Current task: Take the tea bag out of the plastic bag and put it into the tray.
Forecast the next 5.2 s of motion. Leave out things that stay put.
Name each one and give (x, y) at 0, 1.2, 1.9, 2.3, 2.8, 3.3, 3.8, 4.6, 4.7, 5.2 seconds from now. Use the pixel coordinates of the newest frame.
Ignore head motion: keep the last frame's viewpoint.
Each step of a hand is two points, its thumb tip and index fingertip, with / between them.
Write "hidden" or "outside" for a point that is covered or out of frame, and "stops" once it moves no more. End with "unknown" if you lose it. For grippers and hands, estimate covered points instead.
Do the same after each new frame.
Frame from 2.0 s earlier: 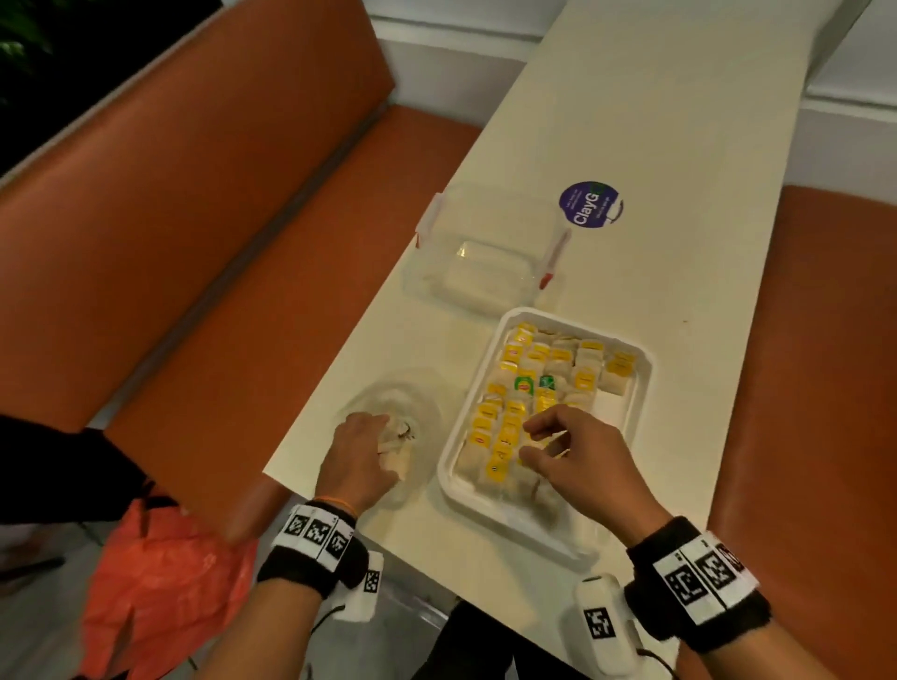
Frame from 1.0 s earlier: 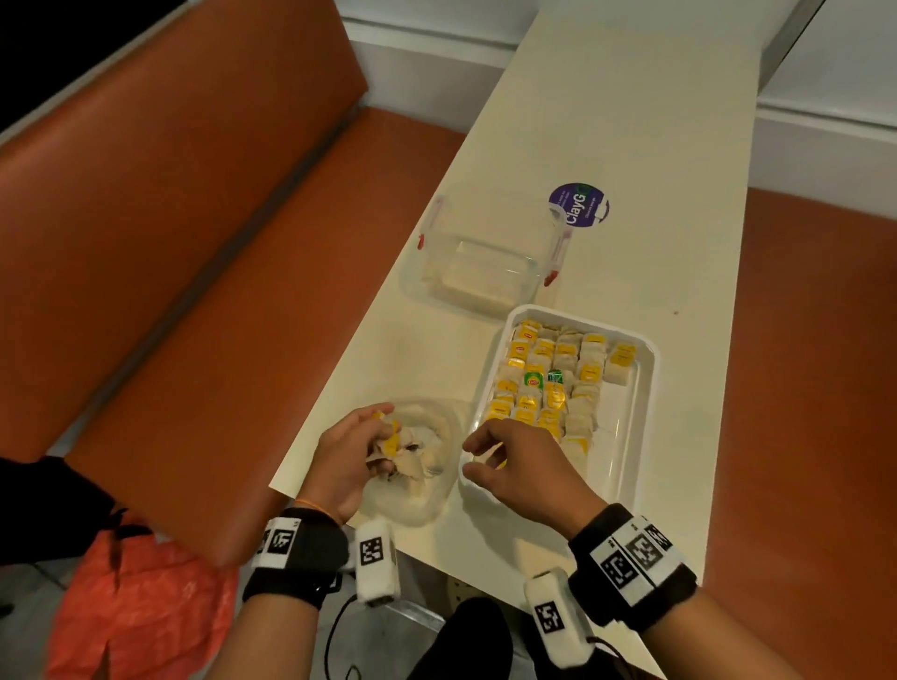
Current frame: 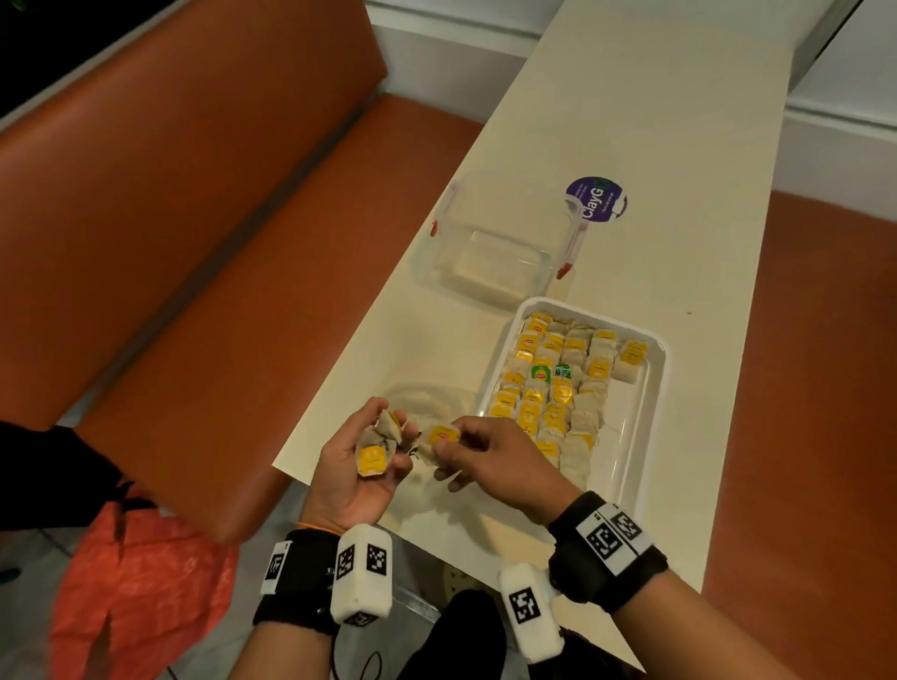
yellow-tagged tea bag: (442, 437) (641, 369) (634, 363) (635, 366) (635, 366) (635, 366) hidden hidden hidden hidden
yellow-tagged tea bag: (390, 426) hidden hidden (641, 400) (629, 433) (633, 439) (637, 383) (632, 373) (636, 374) (658, 378)
yellow-tagged tea bag: (371, 457) hidden hidden (591, 419) (554, 464) (560, 478) hidden hidden hidden (569, 484)
left hand: (381, 404)/(392, 405) (640, 381)/(621, 390) (618, 361)/(617, 378) (611, 364)/(643, 379) (600, 436)/(603, 424) (602, 432)/(602, 428) (590, 487)/(586, 481) (584, 469)/(585, 470) (583, 450)/(581, 461) (562, 392)/(628, 421)
right hand: (439, 442)/(438, 451) (642, 360)/(642, 364) (638, 352)/(643, 346) (623, 421)/(613, 381) (603, 455)/(614, 420) (624, 441)/(621, 435) (639, 384)/(629, 380) (650, 368)/(638, 362) (644, 367)/(638, 356) (580, 478)/(577, 437)

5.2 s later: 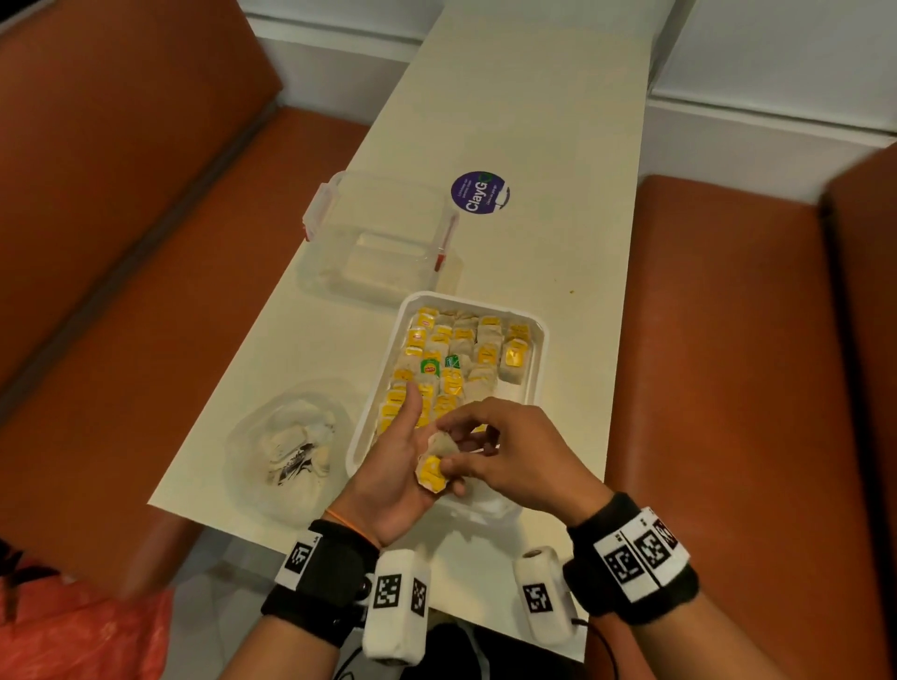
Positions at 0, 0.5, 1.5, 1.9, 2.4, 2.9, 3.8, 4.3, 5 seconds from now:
yellow-tagged tea bag: (444, 444) (476, 438) (477, 439) (500, 416) (513, 383) (503, 377) (510, 364) (510, 364) hidden
yellow-tagged tea bag: (432, 472) (446, 440) (453, 429) (453, 426) (464, 429) (449, 435) (446, 408) (478, 417) (495, 383)
left hand: (416, 381)/(489, 401) (460, 430)/(479, 435) (448, 412)/(463, 407) (489, 422)/(486, 408) (467, 407)/(469, 414) (447, 420)/(460, 425) (446, 399)/(447, 402) (458, 423)/(453, 407) (357, 431)/(361, 423)
right hand: (442, 464)/(439, 424) (465, 455)/(479, 428) (496, 438)/(505, 426) (508, 411)/(506, 393) (509, 377)/(516, 378) (499, 374)/(507, 377) (442, 417)/(446, 406) (481, 419)/(487, 421) (502, 366)/(510, 383)

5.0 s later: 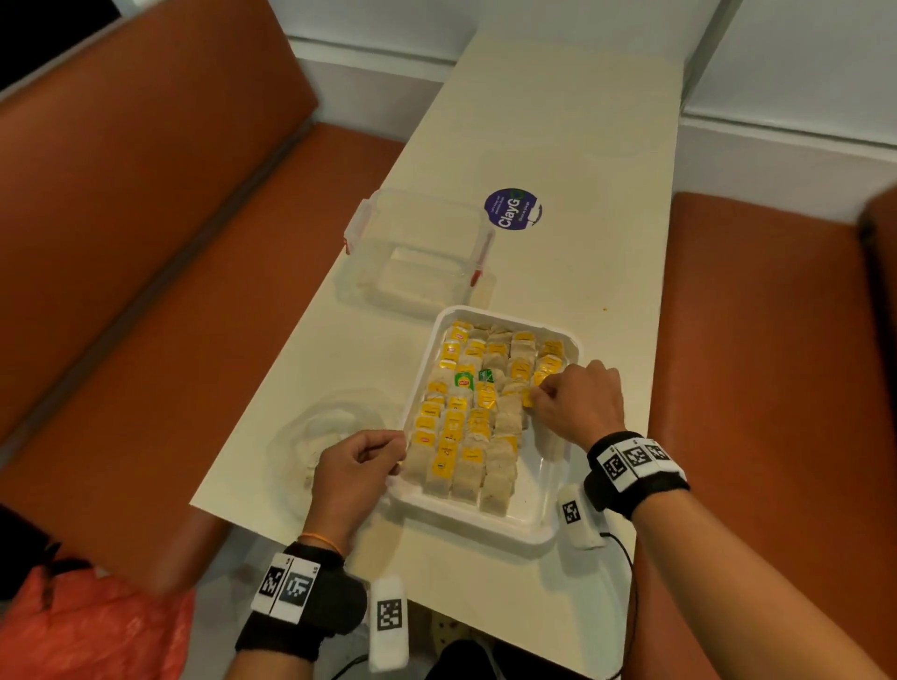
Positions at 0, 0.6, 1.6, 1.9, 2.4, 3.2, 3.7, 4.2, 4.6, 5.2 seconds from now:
yellow-tagged tea bag: hidden hidden hidden hidden hidden (283, 507) (343, 512) (406, 517) (458, 521) (444, 513)
yellow-tagged tea bag: hidden hidden hidden hidden hidden hidden (361, 452) (443, 468) (542, 427) (542, 409)
left hand: (397, 441)/(401, 434) (354, 477)/(334, 440) (332, 450)/(337, 437) (328, 468)/(332, 440) (327, 467)/(330, 444) (274, 484)/(296, 476) (325, 470)/(319, 456) (431, 470)/(433, 463) (466, 495)/(466, 471) (454, 491)/(453, 466)
right hand: (538, 382)/(546, 399) (552, 380)/(554, 389) (556, 391)/(548, 389) (557, 394)/(549, 403) (419, 440)/(412, 429) (343, 485)/(347, 503) (370, 443)/(351, 432) (442, 478)/(442, 452) (543, 423)/(544, 417) (555, 398)/(546, 397)

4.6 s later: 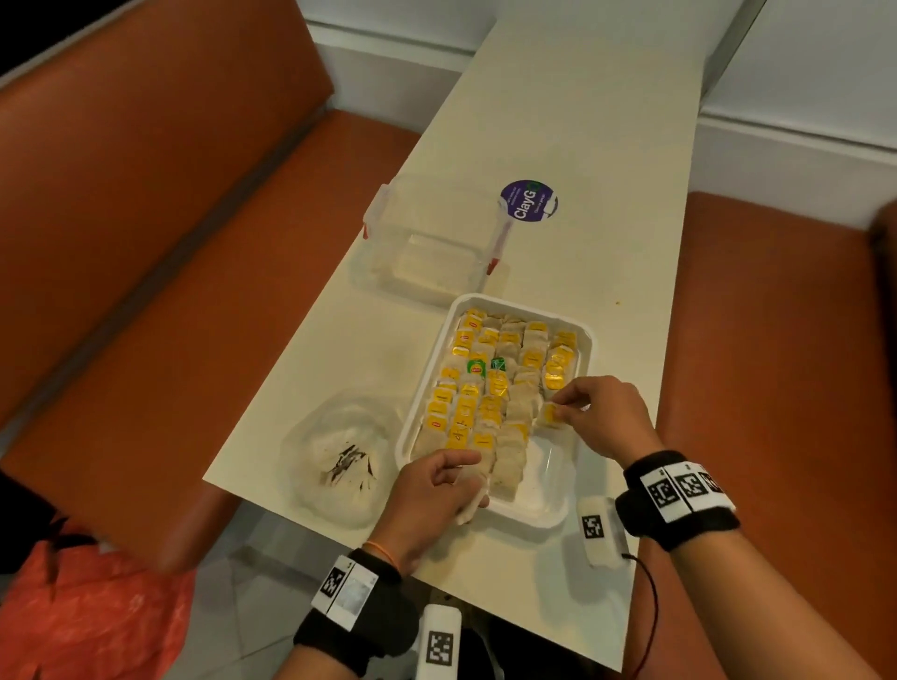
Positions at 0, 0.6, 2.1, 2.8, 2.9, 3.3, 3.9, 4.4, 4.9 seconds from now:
clear plastic bag: (346, 458) (346, 458) (346, 458) (346, 458) (336, 468) (329, 465) (325, 457) (320, 466) (342, 453)
yellow-tagged tea bag: (471, 502) (458, 494) (544, 423) (549, 408) stops
yellow-tagged tea bag: hidden hidden hidden hidden hidden hidden hidden (318, 463) (370, 457)
left hand: (478, 477)/(478, 455) (467, 473)/(466, 449) (421, 444)/(420, 427) (325, 477)/(280, 462) (317, 479)/(279, 461) (291, 456)/(273, 445) (311, 463)/(303, 487) (301, 461)/(302, 481) (349, 444)/(366, 401)
right hand: (553, 411)/(555, 406) (565, 388)/(557, 386) (543, 416)/(546, 415) (369, 424)/(383, 388) (387, 422)/(386, 394) (394, 419)/(393, 387) (334, 467)/(336, 457) (327, 467)/(337, 463) (374, 457)/(378, 452)

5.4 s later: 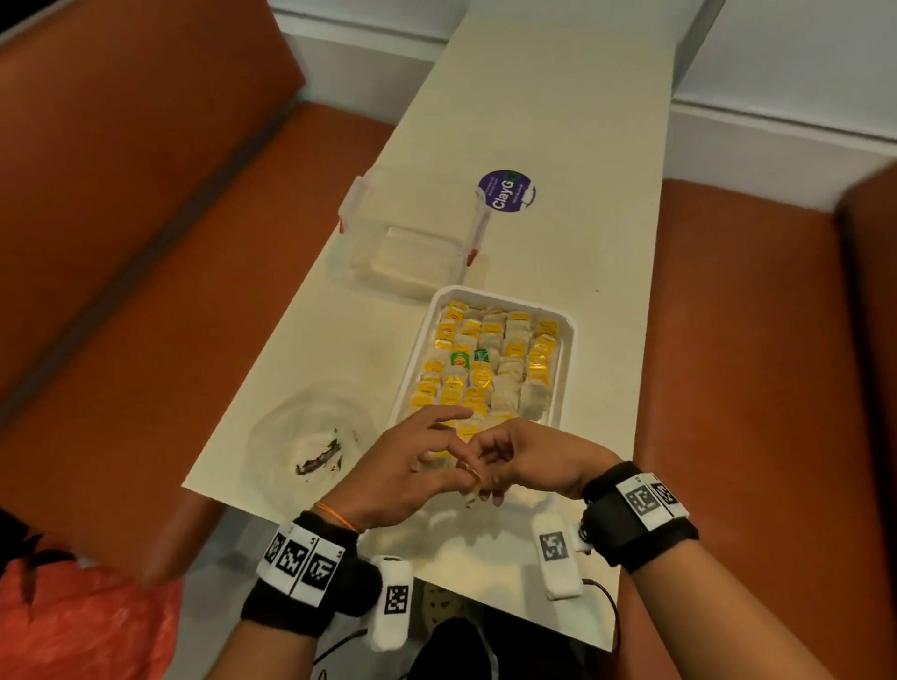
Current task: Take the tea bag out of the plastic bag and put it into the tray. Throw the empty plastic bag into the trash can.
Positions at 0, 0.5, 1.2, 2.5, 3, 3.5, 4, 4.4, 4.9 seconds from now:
clear plastic bag: (311, 453) (311, 453) (311, 453) (298, 477) (407, 519) (511, 576) (703, 595) (819, 670) (675, 605)
yellow-tagged tea bag: (474, 474) (535, 433) (533, 409) stops
left hand: (473, 478)/(483, 470) (538, 440)/(534, 427) (503, 412)/(497, 392) (370, 531)/(318, 452) (406, 503)/(401, 484) (496, 541)/(479, 498) (638, 601)/(608, 508) (703, 636)/(698, 584) outside
right hand: (480, 482)/(466, 479) (538, 441)/(537, 417) (546, 398)/(538, 386) (308, 491)/(332, 477) (415, 514)/(408, 483) (499, 529)/(485, 512) (618, 551)/(622, 530) (716, 672)/(721, 602) (651, 604)/(646, 598)

